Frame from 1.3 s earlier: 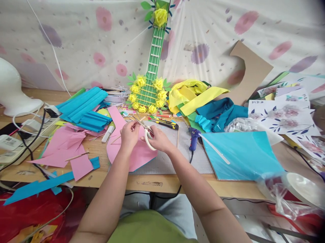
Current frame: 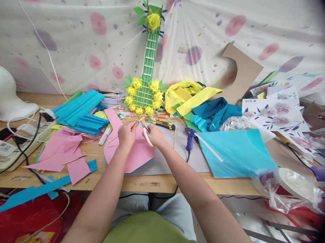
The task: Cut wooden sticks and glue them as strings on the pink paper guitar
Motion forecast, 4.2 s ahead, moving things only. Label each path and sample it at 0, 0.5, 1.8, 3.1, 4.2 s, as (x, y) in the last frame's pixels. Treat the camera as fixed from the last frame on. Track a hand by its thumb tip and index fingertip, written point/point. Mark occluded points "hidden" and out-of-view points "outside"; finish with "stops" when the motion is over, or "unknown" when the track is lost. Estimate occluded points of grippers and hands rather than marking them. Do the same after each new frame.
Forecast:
left hand: (137, 124)/(138, 123) (138, 125)/(139, 126) (138, 125)/(140, 128) (140, 124)/(138, 131) (140, 123)/(138, 131)

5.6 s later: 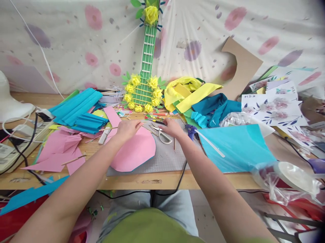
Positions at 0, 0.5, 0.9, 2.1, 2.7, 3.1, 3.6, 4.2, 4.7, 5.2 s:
white-handled scissors: (161, 134) (161, 134) (161, 134) (162, 133) (157, 133) (150, 131) (149, 130) (151, 129) (151, 128) (145, 126)
thin wooden stick: (127, 126) (135, 123) (136, 123) (134, 125) (136, 122) (138, 123) (139, 122) (140, 121) (138, 120) (135, 117)
left hand: (143, 124)/(138, 128) (147, 124)/(146, 128) (147, 125)/(146, 130) (137, 127)/(135, 130) (139, 123)/(141, 126) (141, 123)/(141, 127) (142, 122)/(144, 125) (144, 120)/(145, 123) (143, 119)/(141, 126) (138, 116)/(138, 120)
right hand: (158, 127)/(162, 125) (147, 113)/(149, 125) (147, 115)/(148, 128) (164, 135)/(166, 133) (152, 133)/(157, 130) (147, 134)/(152, 133) (145, 131)/(150, 131) (150, 128)/(152, 130) (148, 128)/(149, 126) (144, 123)/(146, 125)

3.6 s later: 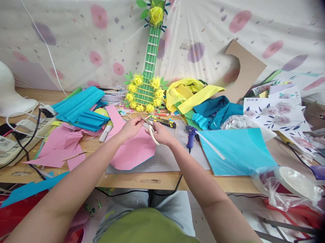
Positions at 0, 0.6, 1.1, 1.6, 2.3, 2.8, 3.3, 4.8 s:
thin wooden stick: (141, 121) (141, 120) (139, 119) (136, 116) (136, 119) (136, 118) (138, 119) (140, 119)
left hand: (143, 121)/(145, 124) (145, 119)/(146, 122) (144, 118)/(143, 125) (140, 115)/(139, 119) (140, 118)/(139, 125) (141, 118)/(141, 122) (142, 119)/(140, 126) (144, 118)/(145, 121)
right hand: (146, 130)/(151, 130) (151, 128)/(153, 129) (149, 127)/(150, 126) (145, 123)/(148, 124) (146, 127)/(147, 127) (146, 124)/(148, 125) (147, 127)/(148, 126) (148, 127)/(151, 125)

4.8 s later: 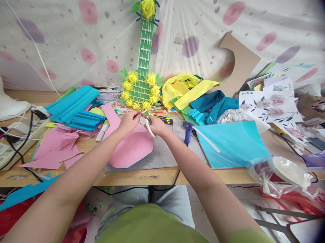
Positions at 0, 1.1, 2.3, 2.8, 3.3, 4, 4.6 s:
white-handled scissors: (147, 124) (162, 133) (161, 135) (161, 135) (161, 135) (162, 133) (164, 133)
thin wooden stick: (136, 117) (137, 119) (131, 123) (132, 119) (124, 122) (116, 132) (119, 133)
left hand: (140, 116)/(141, 119) (142, 119)/(141, 122) (153, 126)/(143, 128) (146, 118)/(136, 121) (136, 116)/(133, 122) (128, 121)/(129, 119) (134, 124)/(133, 123)
right hand: (145, 125)/(147, 123) (161, 131)/(165, 127) (145, 112)/(149, 124) (149, 114)/(153, 123) (153, 125)/(151, 123) (163, 131)/(163, 126) (165, 134)/(169, 132)

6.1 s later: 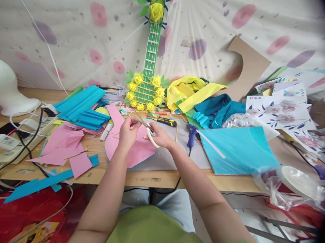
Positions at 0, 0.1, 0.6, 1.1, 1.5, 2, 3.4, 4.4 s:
white-handled scissors: (148, 130) (148, 130) (148, 130) (148, 130) (150, 130) (151, 128) (167, 133) (167, 133)
thin wooden stick: (127, 131) (127, 131) (127, 131) (128, 131) (126, 130) (130, 127) (138, 137) (131, 140)
left hand: (140, 123)/(138, 123) (141, 123)/(138, 123) (140, 124)/(138, 123) (140, 123)/(138, 123) (141, 123)/(138, 123) (143, 121)/(141, 120) (145, 137)/(144, 135) (124, 140)/(124, 139)
right hand: (143, 137)/(150, 132) (143, 137)/(150, 133) (143, 137)/(151, 133) (144, 136)/(151, 133) (145, 133)/(153, 134) (147, 132)/(152, 132) (157, 132)/(157, 131) (144, 131)/(142, 132)

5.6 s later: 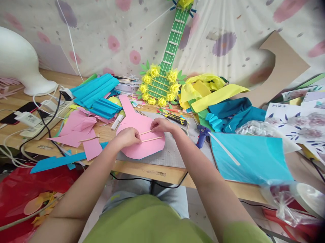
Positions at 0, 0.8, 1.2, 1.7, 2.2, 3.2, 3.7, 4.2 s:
white-handled scissors: (183, 131) (183, 131) (183, 131) (183, 131) (183, 131) (183, 131) (183, 131) (174, 130)
thin wooden stick: (148, 140) (144, 142) (144, 142) (146, 141) (147, 141) (144, 147) (146, 145) (146, 145)
left hand: (140, 142)/(139, 142) (141, 143)/(136, 142) (141, 142)/(137, 141) (142, 138)/(138, 137) (145, 141)/(140, 140) (143, 139)/(138, 137) (143, 139)/(137, 137) (126, 116)/(122, 118)
right hand: (153, 131)/(152, 131) (151, 130)/(150, 129) (158, 131)/(156, 131) (161, 123)/(161, 123) (153, 129)/(152, 128) (155, 142)/(156, 140) (163, 131)/(162, 132) (171, 124)/(170, 123)

